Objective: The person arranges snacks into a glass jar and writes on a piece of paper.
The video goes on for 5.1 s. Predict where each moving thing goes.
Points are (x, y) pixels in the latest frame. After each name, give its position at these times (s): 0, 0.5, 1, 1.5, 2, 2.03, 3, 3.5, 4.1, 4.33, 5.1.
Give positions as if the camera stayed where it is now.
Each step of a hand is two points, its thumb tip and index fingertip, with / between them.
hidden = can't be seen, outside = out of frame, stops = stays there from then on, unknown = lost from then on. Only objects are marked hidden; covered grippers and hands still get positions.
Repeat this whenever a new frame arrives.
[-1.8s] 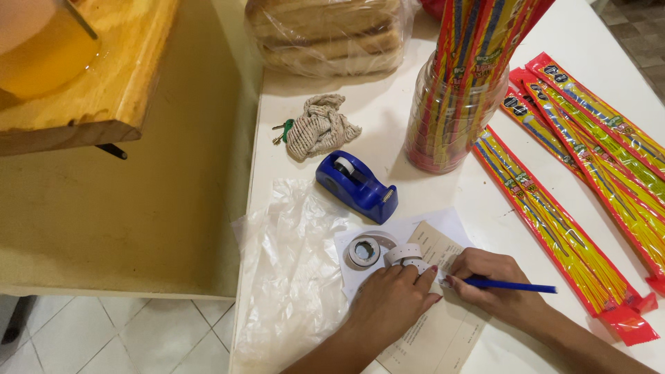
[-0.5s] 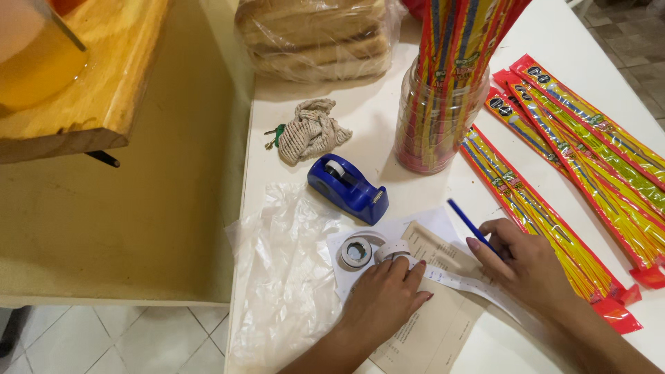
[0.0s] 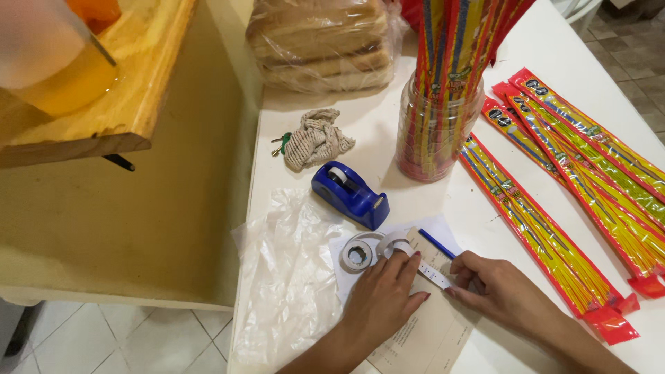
roll of white labels with loose strip: (395, 247) (390, 245) (385, 252) (381, 257) stops
long red and yellow candy packet: (548, 225) (548, 225) (548, 225) (548, 225) (548, 225) (548, 225) (552, 189) (546, 188) (560, 208) stops
left hand: (426, 294)/(418, 253) (428, 286)/(422, 246) (423, 284)/(413, 245) (421, 287)/(418, 255) (421, 283)/(427, 269) (421, 284)/(428, 270) (424, 284)/(431, 272) (424, 285)/(429, 273) (424, 285)/(430, 274) (424, 286)/(430, 274) (423, 290)/(428, 258)
right hand: (447, 293)/(455, 281) (440, 287)/(448, 290) (432, 278)/(427, 264) (438, 282)/(430, 272) (517, 250)/(508, 240) (529, 243)/(520, 234) (522, 215)/(522, 211) (516, 221)/(510, 216) (531, 243)/(513, 224) (525, 238)/(517, 217) (449, 291)/(444, 273)

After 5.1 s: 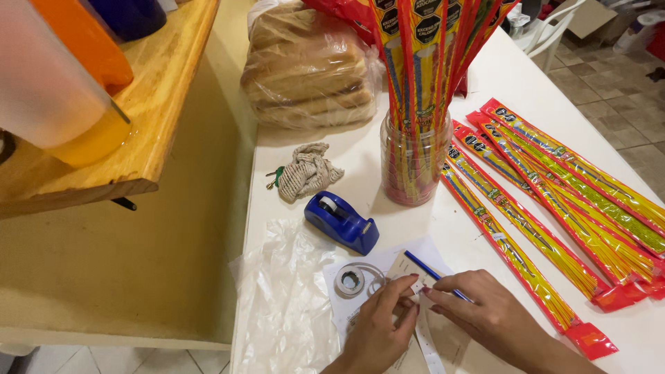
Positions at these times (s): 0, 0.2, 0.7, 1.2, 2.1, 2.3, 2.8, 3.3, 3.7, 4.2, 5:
long red and yellow candy packet: (513, 255) (513, 255) (513, 255) (513, 255) (516, 239) (516, 237) (512, 236) (516, 236) (520, 236) (523, 243) (491, 237)
long red and yellow candy packet: (528, 225) (528, 225) (528, 225) (528, 225) (516, 210) (517, 209) (518, 212) (519, 214) (522, 215) (520, 212) (522, 219)
left hand: (414, 308)/(415, 277) (416, 316)/(420, 284) (416, 317)/(425, 287) (421, 317)/(430, 292) (576, 295)/(555, 251) (573, 294)/(555, 250) (572, 293)/(556, 244) (573, 292)/(555, 246) (578, 294)/(558, 250) (537, 247)/(522, 237) (369, 241)/(346, 210)
right hand: (438, 308)/(430, 290) (430, 308)/(423, 296) (435, 317)/(424, 304) (496, 297)/(483, 286) (521, 212)/(517, 217) (520, 216)/(517, 221) (523, 228)/(522, 233) (537, 235)/(532, 232) (535, 227)/(527, 213) (532, 244)/(521, 222) (354, 220)/(359, 225)

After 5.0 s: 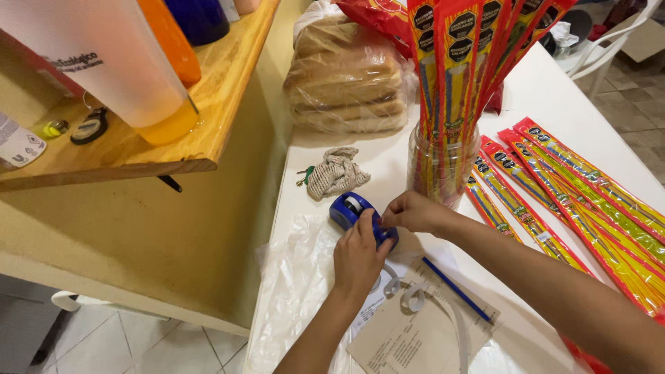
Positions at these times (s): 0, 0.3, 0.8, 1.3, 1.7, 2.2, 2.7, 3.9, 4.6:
long red and yellow candy packet: (511, 237) (511, 237) (511, 237) (511, 237) (511, 237) (511, 237) (536, 263) (550, 281) (645, 249)
left hand: (390, 243)/(371, 210) (392, 241)/(380, 215) (391, 243)/(384, 223) (392, 246)/(385, 230) (387, 245)/(384, 228) (387, 248)/(383, 227) (386, 249)/(383, 228) (493, 292)/(486, 269) (559, 285)/(545, 251)
right hand: (378, 221)/(382, 227) (397, 229)/(402, 236) (416, 231)/(416, 230) (516, 241)/(515, 249) (520, 250)/(521, 247) (514, 252)/(517, 242) (504, 252)/(521, 236) (521, 273)/(529, 261) (560, 284)/(528, 244)

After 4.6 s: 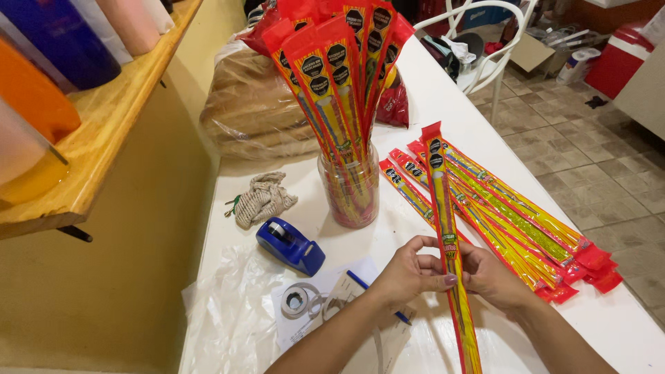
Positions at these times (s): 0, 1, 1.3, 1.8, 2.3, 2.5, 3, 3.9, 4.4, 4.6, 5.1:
long red and yellow candy packet: (449, 247) (361, 47) (377, 77) (370, 81) (360, 83) (366, 69) (368, 86) (375, 128) (363, 108) (360, 108) (358, 132)
left hand: (454, 280)/(445, 250) (345, 85)/(347, 75) (357, 103)/(354, 90) (355, 113)/(356, 93) (346, 119)/(353, 95) (349, 125)/(353, 92) (351, 121)/(360, 93) (359, 164)/(361, 138) (359, 125)/(361, 112) (349, 124)/(354, 117) (349, 154)/(351, 148)
right hand: (454, 279)/(433, 246) (414, 219)/(421, 216) (359, 160)/(362, 147) (365, 161)/(363, 153) (367, 160)/(368, 150) (366, 164)/(371, 160) (359, 189)/(363, 163) (365, 173)/(368, 162) (369, 142)/(370, 137) (369, 132)/(368, 127) (380, 144)/(377, 138)

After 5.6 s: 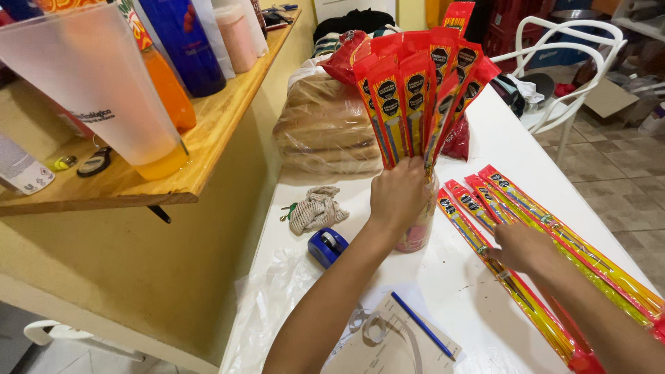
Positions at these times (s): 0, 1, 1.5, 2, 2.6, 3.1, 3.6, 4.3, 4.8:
long red and yellow candy packet: (501, 272) (549, 250) (517, 131) (511, 112) (465, 95) (432, 120) (418, 149) (414, 163) (414, 174)
left hand: (413, 182)/(416, 175) (430, 198)/(423, 186) (391, 203)/(402, 185) (409, 196)/(414, 191) (416, 199)/(415, 190) (407, 192)/(412, 192) (397, 191)/(400, 187) (403, 196)/(403, 191) (396, 202)/(394, 182)
right hand: (485, 250)/(501, 247) (537, 245)/(550, 253) (516, 132)/(517, 132) (499, 117)/(497, 121) (455, 112)/(452, 104) (425, 147)/(418, 138) (421, 166)/(417, 159) (419, 165)/(416, 152) (419, 171)/(418, 162)

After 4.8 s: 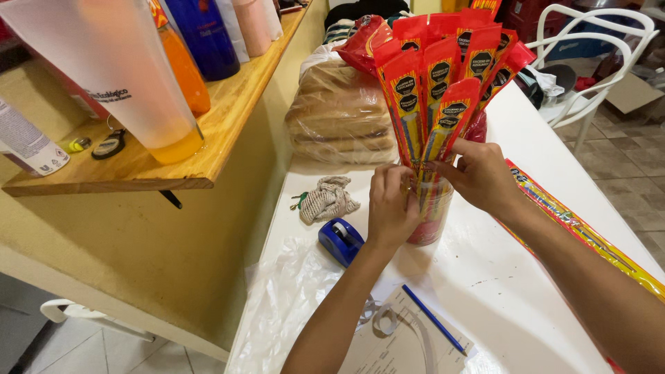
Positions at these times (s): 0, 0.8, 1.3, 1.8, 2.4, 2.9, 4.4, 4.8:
roll of white labels with loose strip: (376, 316) (376, 316) (376, 316) (376, 316) (376, 316) (376, 316) (384, 312) (356, 296)
long red and yellow candy packet: (431, 166) (429, 157) (432, 157) (425, 149) stops
long red and yellow candy packet: (515, 231) (515, 231) (515, 231) (515, 231) (534, 251) (539, 273) (503, 290) (498, 289)
left hand: (410, 194)/(410, 174) (454, 178)/(406, 118) (447, 165)/(419, 135) (432, 167)/(414, 130) (405, 216)/(387, 175) (396, 270)/(393, 238) (383, 306)/(388, 293) (400, 318)/(399, 309)
right hand: (436, 163)/(435, 153) (428, 147)/(431, 144) (434, 156)/(437, 151) (481, 155)/(484, 158) (548, 267)/(561, 263) (558, 281)/(552, 273) (492, 293)/(489, 261) (416, 350)/(426, 312)

